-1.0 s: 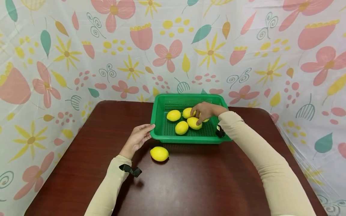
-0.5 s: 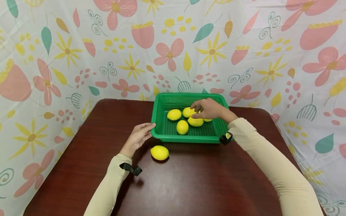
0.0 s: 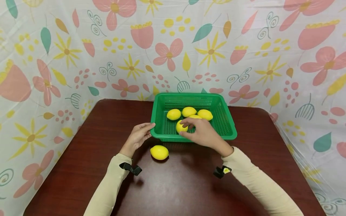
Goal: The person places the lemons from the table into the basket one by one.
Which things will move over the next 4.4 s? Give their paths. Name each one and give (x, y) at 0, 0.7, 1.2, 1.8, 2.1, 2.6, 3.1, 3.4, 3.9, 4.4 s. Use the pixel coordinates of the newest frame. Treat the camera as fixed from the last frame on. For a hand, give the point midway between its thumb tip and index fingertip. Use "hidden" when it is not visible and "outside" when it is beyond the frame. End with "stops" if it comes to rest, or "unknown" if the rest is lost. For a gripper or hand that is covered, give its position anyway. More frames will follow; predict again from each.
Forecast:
yellow lemon: (159, 153) (159, 153) (159, 153) (159, 153) (160, 154) (166, 156) (177, 140) (186, 128) (194, 120) (202, 119)
right hand: (185, 130) (167, 153) (163, 154) (162, 153) (162, 155) (168, 157) (179, 142) (188, 129) (197, 119) (205, 119)

